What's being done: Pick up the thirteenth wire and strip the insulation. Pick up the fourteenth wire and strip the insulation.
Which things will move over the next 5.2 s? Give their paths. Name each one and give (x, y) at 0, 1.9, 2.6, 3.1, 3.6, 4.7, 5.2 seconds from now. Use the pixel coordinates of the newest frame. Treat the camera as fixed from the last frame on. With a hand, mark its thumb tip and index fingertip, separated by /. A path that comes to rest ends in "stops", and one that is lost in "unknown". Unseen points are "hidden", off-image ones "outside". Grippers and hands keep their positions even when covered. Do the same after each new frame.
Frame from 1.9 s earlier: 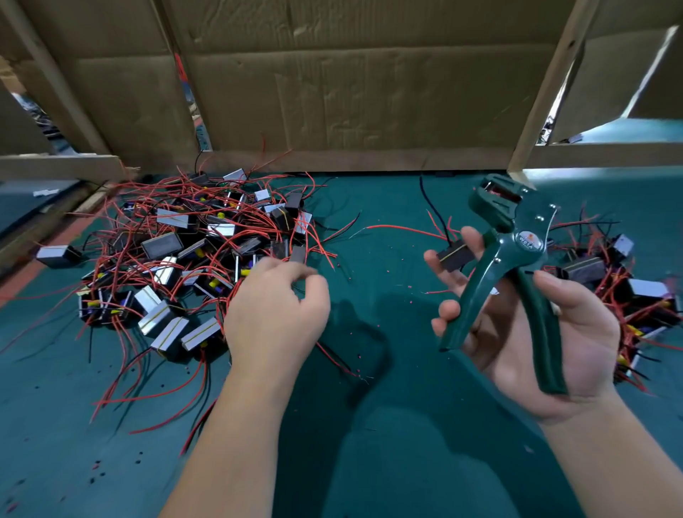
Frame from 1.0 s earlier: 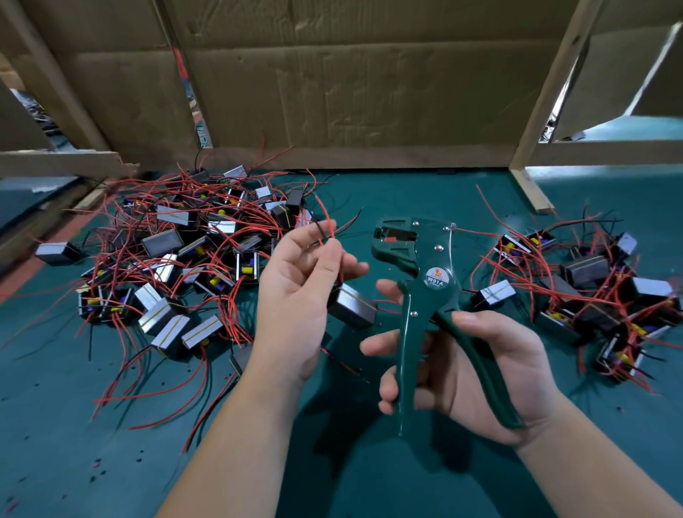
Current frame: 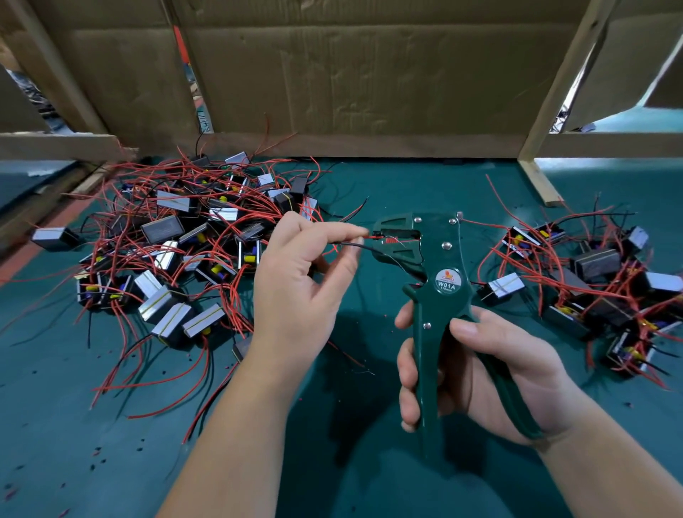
green wire stripper: (441, 288) hidden (455, 275) (459, 264) (578, 243) (459, 272) (476, 264)
black module with wires: (318, 273) hidden (359, 286) (400, 277) hidden (526, 265) (526, 265)
black module with wires: (290, 314) (290, 314) (290, 314) (290, 314) hidden (337, 279) (358, 300)

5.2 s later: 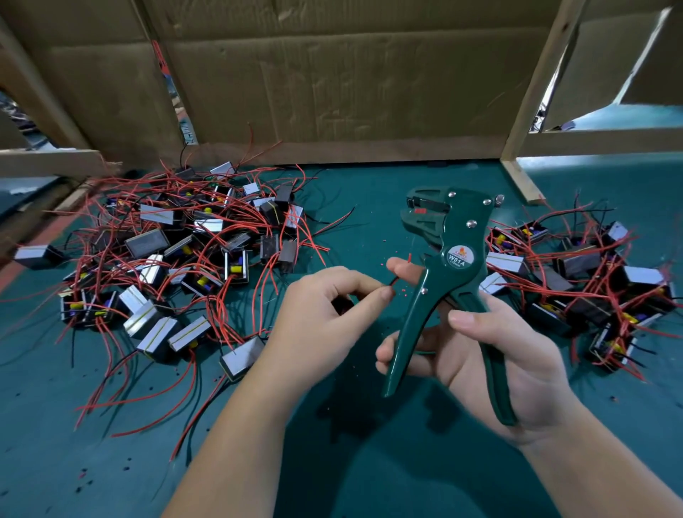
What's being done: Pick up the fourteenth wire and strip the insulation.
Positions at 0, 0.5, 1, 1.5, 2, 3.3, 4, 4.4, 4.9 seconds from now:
green wire stripper: (452, 266) (454, 264) (448, 266) (454, 263) (417, 291) (441, 284) (416, 295) stops
black module with wires: (341, 305) (320, 283) (330, 295) (317, 292) (308, 317) (310, 310) (297, 278) stops
left hand: (388, 291)/(390, 301) (351, 253)/(363, 264) (393, 284)/(387, 290) (382, 274)/(381, 276) (345, 244)/(351, 249) (314, 230)/(341, 247) (330, 247)/(340, 246) stops
right hand: (440, 319)/(385, 268) (440, 322)/(395, 270) (439, 318)/(383, 268) (452, 326)/(395, 268) (408, 329)/(365, 308) (428, 280)/(405, 340) (431, 329)/(369, 340) (428, 302)/(375, 341) (434, 297)/(376, 343)

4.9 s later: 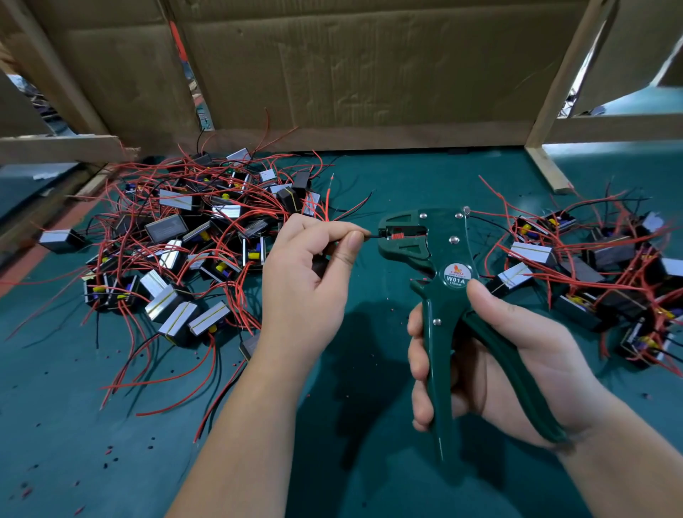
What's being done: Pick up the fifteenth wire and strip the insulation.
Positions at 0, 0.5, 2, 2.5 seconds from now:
green wire stripper: (450, 284) (464, 274) (526, 235) (620, 222)
black module with wires: (321, 264) hidden (430, 232) (453, 263)
left hand: (352, 232)/(364, 230) (353, 231)/(379, 238) (329, 245)/(339, 262) (310, 278)/(289, 264)
right hand: (467, 286)/(402, 333) (473, 267)/(424, 313) (526, 277)/(444, 242) (550, 247)/(542, 208)

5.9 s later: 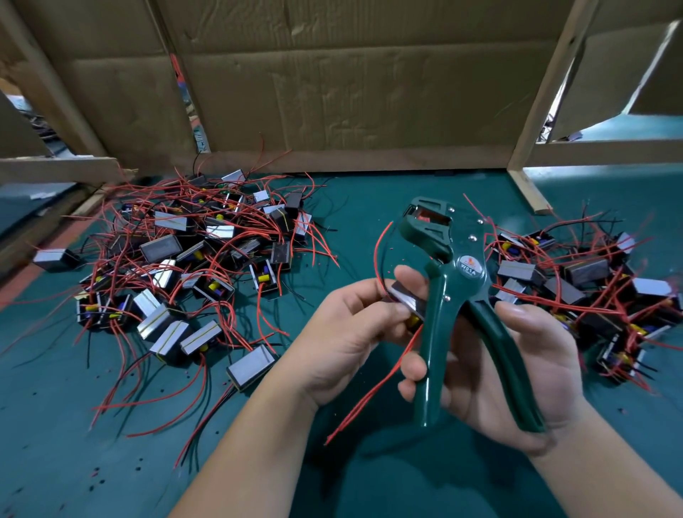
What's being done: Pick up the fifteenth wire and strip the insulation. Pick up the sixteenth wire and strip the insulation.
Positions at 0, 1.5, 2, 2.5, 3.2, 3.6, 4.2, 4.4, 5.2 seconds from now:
green wire stripper: (460, 278) (455, 276) (447, 279) (455, 275) (424, 296) (433, 291) (429, 305) (436, 304) (398, 321)
black module with wires: (407, 301) (337, 307) hidden hidden hidden hidden hidden hidden (303, 287)
left hand: (410, 314)/(420, 304) (340, 293)/(354, 278) (393, 288)/(388, 297) (364, 271)/(365, 286) (335, 249)/(343, 268) (337, 245)/(342, 260) (348, 258)/(353, 264) (350, 257)/(353, 264) (278, 227)/(308, 251)
right hand: (460, 303)/(382, 291) (452, 330)/(392, 282) (440, 334)/(384, 287) (459, 334)/(392, 291) (427, 365)/(363, 315) (455, 334)/(372, 316) (432, 364)/(382, 379) (439, 326)/(409, 362) (400, 352)/(341, 358)

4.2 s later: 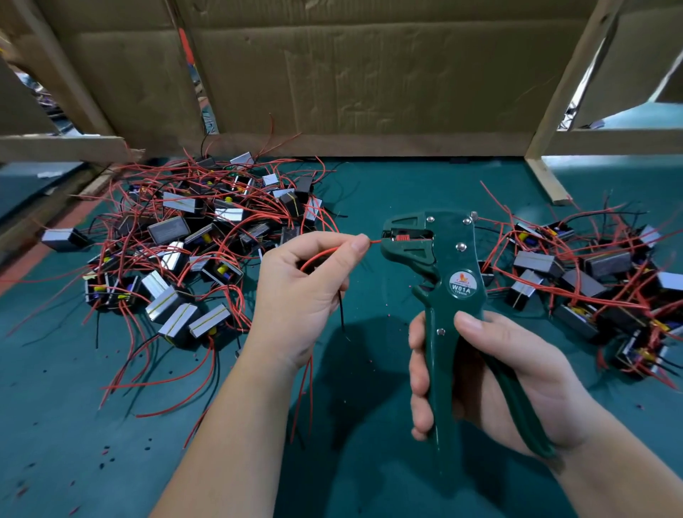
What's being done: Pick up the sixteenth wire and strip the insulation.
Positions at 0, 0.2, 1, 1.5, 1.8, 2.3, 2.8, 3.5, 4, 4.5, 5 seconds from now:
green wire stripper: (455, 293) (460, 292) (419, 308) (424, 311) (427, 312) (443, 292) (466, 279) (444, 292) (563, 241) (532, 254) (487, 266)
black module with wires: hidden hidden (315, 272) (318, 273) (318, 273) (311, 273) (329, 264) (390, 279) (472, 272) (470, 271) hidden
left hand: (365, 242)/(370, 248) (367, 241)/(369, 249) (292, 207)/(324, 233) (302, 209)/(331, 236) (303, 207)/(334, 236) (280, 214)/(320, 249) (325, 248)/(336, 229) (403, 287)/(401, 230) (336, 262)/(331, 226) (277, 289)/(291, 241) (289, 270)/(290, 259)
right hand: (460, 354)/(400, 369) (464, 315)/(427, 352) (422, 341)/(357, 345) (428, 354)/(367, 354) (437, 336)/(380, 367) (456, 293)/(401, 338) (474, 294)/(403, 303) (462, 321)/(369, 316) (525, 263)/(491, 230) (550, 256)/(460, 247) (517, 293)/(415, 269)

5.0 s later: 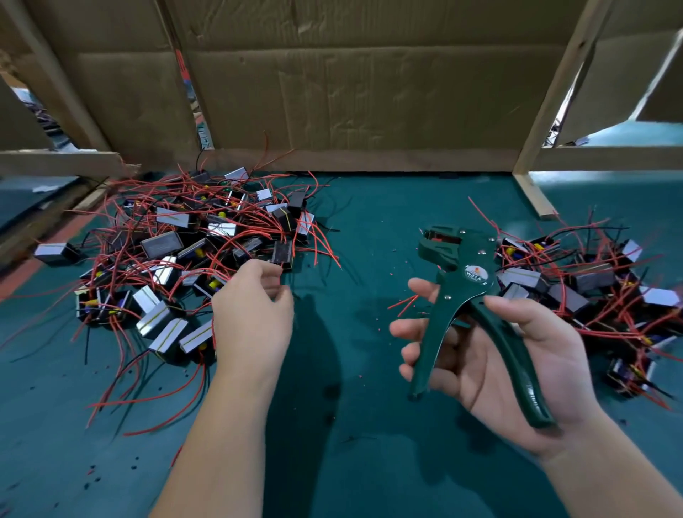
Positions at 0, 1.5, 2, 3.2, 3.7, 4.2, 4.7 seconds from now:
green wire stripper: (467, 283) (437, 299) (480, 273) (470, 284) (434, 307) (432, 311) (430, 313)
black module with wires: (282, 254) (366, 346) (359, 326) (330, 296) (319, 286) stops
left hand: (280, 284)/(281, 273) (390, 280)/(391, 277) (372, 281)/(373, 315) (374, 276)/(376, 281) (354, 261)/(371, 256) (349, 262)/(363, 257) (350, 263)/(364, 258)
right hand: (494, 311)/(401, 285) (443, 320)/(360, 311) (500, 297)/(409, 272) (473, 318)/(409, 287) (443, 363)/(389, 346) (431, 368)/(390, 355) (430, 370)/(390, 356)

